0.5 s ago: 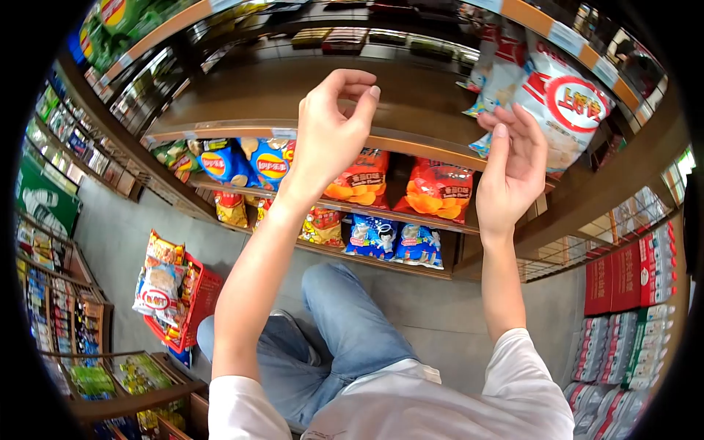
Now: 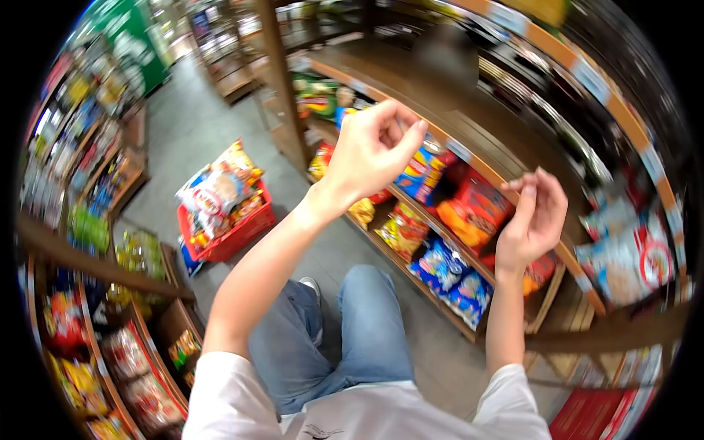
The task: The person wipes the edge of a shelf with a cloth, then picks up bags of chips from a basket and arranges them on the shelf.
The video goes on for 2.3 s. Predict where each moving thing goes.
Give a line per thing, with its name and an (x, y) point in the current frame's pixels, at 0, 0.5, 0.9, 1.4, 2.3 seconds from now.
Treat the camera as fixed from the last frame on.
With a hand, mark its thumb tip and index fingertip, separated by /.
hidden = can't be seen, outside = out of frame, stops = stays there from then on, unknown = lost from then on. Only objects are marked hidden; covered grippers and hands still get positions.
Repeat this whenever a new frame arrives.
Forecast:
white chip bag with red oval logo: (213, 195) (213, 195) (213, 195) (204, 204) (225, 222)
left hand: (419, 128)/(412, 131) (185, 200)/(196, 208) (191, 262)/(202, 261) (210, 221)/(200, 228) (218, 246)/(212, 244)
right hand: (528, 187)/(536, 171) (284, 166)/(284, 142) (240, 221)/(242, 204) (241, 205)/(245, 177) (264, 218)/(262, 181)

